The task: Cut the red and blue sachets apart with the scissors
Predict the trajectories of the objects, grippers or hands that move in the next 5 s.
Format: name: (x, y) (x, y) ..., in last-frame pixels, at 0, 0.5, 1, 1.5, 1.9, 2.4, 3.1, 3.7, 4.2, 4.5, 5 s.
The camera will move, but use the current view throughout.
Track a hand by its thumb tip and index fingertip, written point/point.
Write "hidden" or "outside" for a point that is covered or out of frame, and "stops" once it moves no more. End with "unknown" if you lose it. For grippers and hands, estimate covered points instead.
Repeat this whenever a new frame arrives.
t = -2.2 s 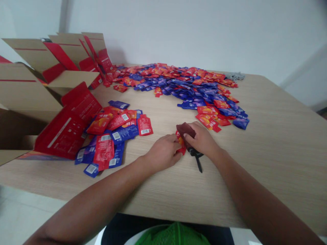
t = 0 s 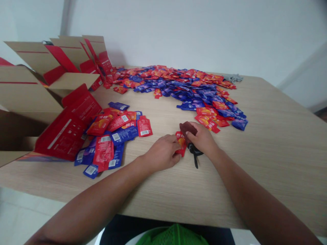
brown cloth-wrapped tool with black end: (190, 135) (190, 136) (195, 132) (186, 142) (189, 137) (186, 142) (185, 145) (186, 141) (188, 138) (184, 144) (190, 135)
red sachet: (180, 143) (183, 147) (181, 147) (176, 145) (178, 142) (175, 145) (174, 147) (175, 145) (176, 144) (173, 147) (176, 143)
left hand: (180, 155)/(180, 155) (180, 157)/(187, 155) (178, 153)/(181, 146) (177, 149)/(174, 146) (178, 149)/(173, 145) (177, 149)/(171, 142) (176, 151)/(169, 129) (177, 150)/(171, 134) (177, 150)/(171, 134) (176, 150)/(172, 137) (177, 150)/(171, 139)
right hand: (188, 133)/(185, 126) (188, 133)/(184, 125) (194, 127)/(194, 120) (182, 140)/(176, 131) (188, 133)/(185, 126) (181, 139)/(178, 132) (180, 145)/(174, 138) (183, 139)/(178, 132) (186, 134)/(183, 128) (180, 143)/(174, 135) (188, 132)/(186, 129)

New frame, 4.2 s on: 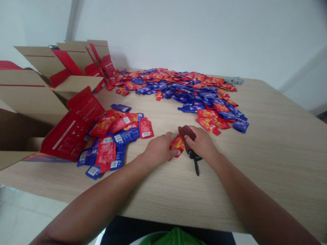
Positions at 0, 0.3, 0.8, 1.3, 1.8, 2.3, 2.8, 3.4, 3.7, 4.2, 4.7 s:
brown cloth-wrapped tool with black end: (189, 140) (185, 146) (191, 137) (192, 136) (193, 136) (196, 132) (186, 143) (189, 139) (186, 144) (190, 138) (187, 140)
red sachet: (177, 146) (174, 149) (177, 145) (178, 144) (178, 139) (180, 141) (177, 145) stops
left hand: (179, 152)/(172, 136) (177, 152)/(173, 139) (178, 152)/(172, 141) (177, 152)/(171, 143) (174, 145)/(171, 143) (180, 155)/(179, 150) (177, 148)/(178, 151) (177, 149)/(176, 154) (177, 149)/(178, 153) (176, 149)/(177, 153) (176, 149)/(180, 152)
right hand: (187, 136)/(184, 130) (181, 145)/(175, 137) (189, 134)/(187, 131) (190, 134)/(189, 131) (191, 133)/(191, 131) (195, 128)/(196, 123) (183, 140)/(180, 133) (187, 137)/(185, 131) (182, 142)/(178, 135) (188, 135)/(186, 131) (185, 138)/(183, 132)

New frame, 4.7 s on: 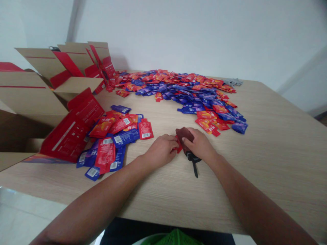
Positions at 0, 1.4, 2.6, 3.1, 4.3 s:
brown cloth-wrapped tool with black end: (187, 141) (187, 144) (194, 137) (190, 144) (190, 144)
left hand: (176, 150)/(179, 153) (176, 155)/(177, 157) (179, 156)/(186, 150) (177, 153)/(180, 152) (175, 151)/(170, 145)
right hand: (184, 139)/(182, 134) (182, 141)/(181, 137) (192, 133)/(192, 129) (185, 141)/(183, 136) (185, 140)/(189, 139)

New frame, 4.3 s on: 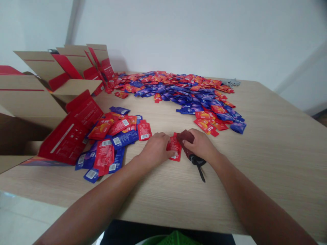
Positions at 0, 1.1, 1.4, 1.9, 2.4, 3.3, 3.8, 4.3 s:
brown cloth-wrapped tool with black end: (189, 144) (187, 144) (190, 141) (187, 146) (189, 143) (191, 139) stops
red sachet: (174, 147) (176, 152) (178, 149) (177, 152) (178, 150) (179, 149) (179, 148) (138, 119)
left hand: (174, 152)/(170, 146) (175, 152)/(172, 155) (174, 152)/(172, 156) (174, 151)/(172, 154) (174, 151)/(172, 155) (175, 151)/(175, 152) (179, 157)/(173, 148) (133, 125)/(132, 125)
right hand: (184, 141)/(188, 140) (183, 141)/(182, 138) (186, 137)/(187, 135) (182, 142)/(180, 138) (185, 139)/(185, 137) (188, 136)/(191, 136) (189, 134)/(190, 133) (189, 133)/(191, 131)

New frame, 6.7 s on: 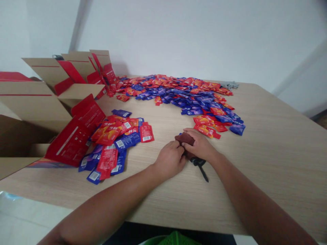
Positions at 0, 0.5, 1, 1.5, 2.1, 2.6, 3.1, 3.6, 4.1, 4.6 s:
brown cloth-wrapped tool with black end: (188, 146) (188, 142) (189, 144) (189, 141) (189, 140) (187, 145) (188, 141) (186, 146) (190, 139) (192, 138)
blue sachet: (181, 142) (179, 142) (182, 151) (181, 145) (180, 145) (180, 152) (180, 145) (179, 152) (180, 144) (182, 147)
right hand: (184, 143)/(182, 134) (185, 139)/(185, 135) (184, 142)/(186, 139) (186, 138)/(188, 137) (187, 137)/(189, 136) (184, 143)/(182, 137) (187, 138)/(188, 136) (185, 144)/(181, 136) (188, 137)/(189, 135) (191, 135)/(192, 133)

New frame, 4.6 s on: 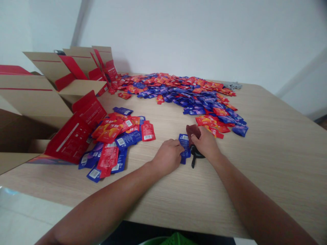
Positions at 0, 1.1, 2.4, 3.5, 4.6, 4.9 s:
brown cloth-wrapped tool with black end: (194, 137) (192, 142) (191, 141) (190, 143) (188, 146) (192, 141)
blue sachet: (184, 146) (180, 147) (181, 146) (180, 148) (179, 150) (181, 147)
left hand: (179, 154)/(184, 154) (182, 154)/(177, 148) stops
right hand: (194, 135)/(194, 133) (190, 138)/(190, 133) (190, 138)/(191, 137) (187, 141)/(186, 137) (185, 144)/(184, 140) (190, 139)/(192, 138)

